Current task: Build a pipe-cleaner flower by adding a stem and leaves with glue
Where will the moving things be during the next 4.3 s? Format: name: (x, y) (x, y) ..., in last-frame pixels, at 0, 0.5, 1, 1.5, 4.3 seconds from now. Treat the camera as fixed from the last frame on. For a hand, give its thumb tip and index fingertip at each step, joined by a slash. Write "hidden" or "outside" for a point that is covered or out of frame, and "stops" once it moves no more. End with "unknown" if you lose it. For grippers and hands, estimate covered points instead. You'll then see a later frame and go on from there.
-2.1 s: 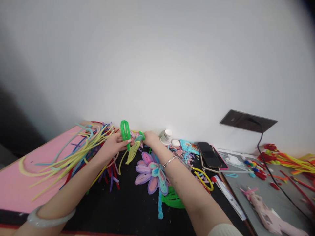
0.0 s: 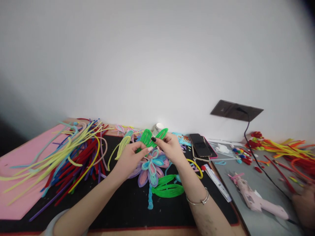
wide green pipe-cleaner leaf: (145, 139) (144, 139) (146, 141) (143, 146) (137, 151)
narrow green pipe-cleaner leaf: (159, 137) (170, 138) (160, 142) (158, 145) (149, 145)
left hand: (153, 149)/(147, 155) (152, 151)/(153, 139) (154, 152)/(156, 143) (154, 159)/(155, 156) (150, 156)/(144, 161)
right hand: (153, 138)/(156, 144) (160, 142)/(160, 141) (151, 151)/(152, 146) (150, 152)/(152, 150) (248, 197)/(245, 193)

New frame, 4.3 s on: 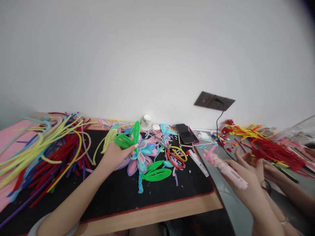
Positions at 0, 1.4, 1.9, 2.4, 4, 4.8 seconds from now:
wide green pipe-cleaner leaf: (124, 142) (112, 139) (116, 140) (116, 141) hidden (108, 139)
narrow green pipe-cleaner leaf: (136, 133) (138, 141) stops
pink hot glue gun: (225, 169) (158, 142) (157, 145) (157, 145) (161, 144) (180, 150)
left hand: (138, 145)/(132, 151) (132, 137)/(129, 137) (134, 139)/(127, 138) (133, 139)/(128, 138) unknown
right hand: (220, 169)/(218, 166) (155, 151)/(152, 145) (155, 153)/(158, 156) (155, 153)/(157, 157) (158, 151)/(157, 147) (185, 158)/(182, 152)

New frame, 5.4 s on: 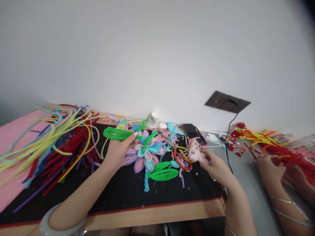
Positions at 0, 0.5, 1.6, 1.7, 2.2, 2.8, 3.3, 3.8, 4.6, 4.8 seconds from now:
wide green pipe-cleaner leaf: (118, 134) (119, 135) (121, 136) (122, 136) (127, 138) (133, 140) stops
narrow green pipe-cleaner leaf: (150, 139) (150, 139) (162, 128) (163, 130) (167, 139) (160, 140) (160, 140) (159, 141) (157, 137) (157, 137)
pink hot glue gun: (196, 152) (212, 167) stops
left hand: (138, 134)/(133, 133) (139, 134)/(133, 133) (140, 135)/(134, 135) (141, 135)/(135, 135) (145, 139)/(142, 140) (148, 144)/(146, 146) (148, 144)/(146, 148) stops
right hand: (203, 163)/(199, 154) (218, 177)/(216, 169) (164, 135)/(161, 130) (166, 135)/(164, 130) (165, 138)/(168, 134) (158, 140)/(159, 138) (158, 141)/(161, 143) (159, 141)/(158, 143) (152, 145)/(155, 147) (153, 145)/(154, 147)

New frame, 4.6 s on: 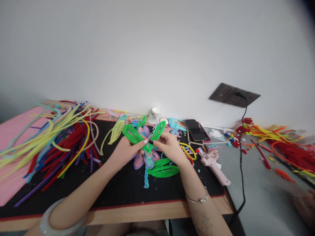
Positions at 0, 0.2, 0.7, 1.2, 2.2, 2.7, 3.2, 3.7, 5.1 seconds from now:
wide green pipe-cleaner leaf: (133, 136) (134, 136) (136, 135) (134, 131) (131, 132) (136, 133) (137, 134) (139, 134) (143, 142)
narrow green pipe-cleaner leaf: (157, 133) (157, 133) (155, 135) (160, 131) (161, 134) (158, 134) (155, 134) (152, 133) (152, 138)
left hand: (149, 140)/(146, 144) (149, 140)/(145, 145) (149, 140)/(142, 150) (146, 138)/(139, 148) (142, 139)/(138, 146) (149, 139)/(141, 150) (149, 140)/(142, 150) (150, 141)/(144, 148) (154, 151)/(147, 157)
right hand: (152, 142)/(155, 144) (153, 141)/(154, 143) (151, 143)/(151, 143) (153, 140)/(154, 141) (153, 140)/(153, 141) (151, 142)/(151, 141) (150, 144)/(152, 142) (149, 146)/(152, 138) (149, 143)/(154, 144)

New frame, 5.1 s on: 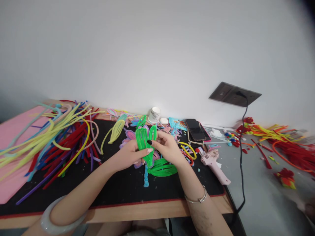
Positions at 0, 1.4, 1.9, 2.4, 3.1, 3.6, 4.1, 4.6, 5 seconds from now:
wide green pipe-cleaner leaf: (142, 141) (135, 133) (137, 133) (138, 134) (138, 134) (137, 133) (137, 133) (137, 134) (136, 137)
narrow green pipe-cleaner leaf: (152, 138) (144, 129) (149, 131) (157, 132) (157, 132) (156, 134) (155, 135) (152, 130) (150, 132)
left hand: (153, 151)/(146, 156) (148, 140)/(141, 150) (150, 144)/(141, 153) (150, 142)/(144, 150) (148, 141)/(141, 150) (149, 141)/(142, 150) (149, 141)/(142, 151) (149, 141)/(143, 151) (148, 141)/(146, 145)
right hand: (149, 142)/(153, 144) (146, 145)/(155, 149) (146, 145)/(154, 150) (149, 143)/(153, 151) (148, 142)/(150, 148) (147, 142)/(157, 150) (146, 143)/(157, 151) (151, 139)/(159, 146) (152, 138)/(161, 145)

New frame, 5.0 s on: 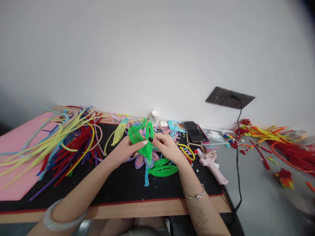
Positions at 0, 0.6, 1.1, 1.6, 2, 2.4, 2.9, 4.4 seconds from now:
wide green pipe-cleaner leaf: (136, 138) (124, 167) (129, 169) (128, 170) (127, 172) (118, 175) (119, 175) (124, 173)
narrow green pipe-cleaner leaf: (150, 134) (132, 156) (135, 161) (134, 162) (133, 162) (125, 163) (126, 164) (131, 162)
pink hot glue gun: (212, 165) (212, 165) (210, 162) (208, 160) (216, 160) (179, 179) (168, 179) (172, 177)
left hand: (148, 142)/(145, 146) (138, 165)/(134, 169) (139, 168)/(135, 175) (138, 167)/(136, 172) (137, 168)/(135, 171) (132, 169)/(130, 173) (131, 170)/(130, 172) (137, 169)/(135, 171)
right hand: (151, 140)/(159, 146) (174, 154)/(175, 162) (215, 172)/(215, 163) (211, 170)/(215, 161) (207, 169)/(206, 163) (179, 189)/(178, 185) (167, 188)/(172, 191) (171, 188)/(173, 188)

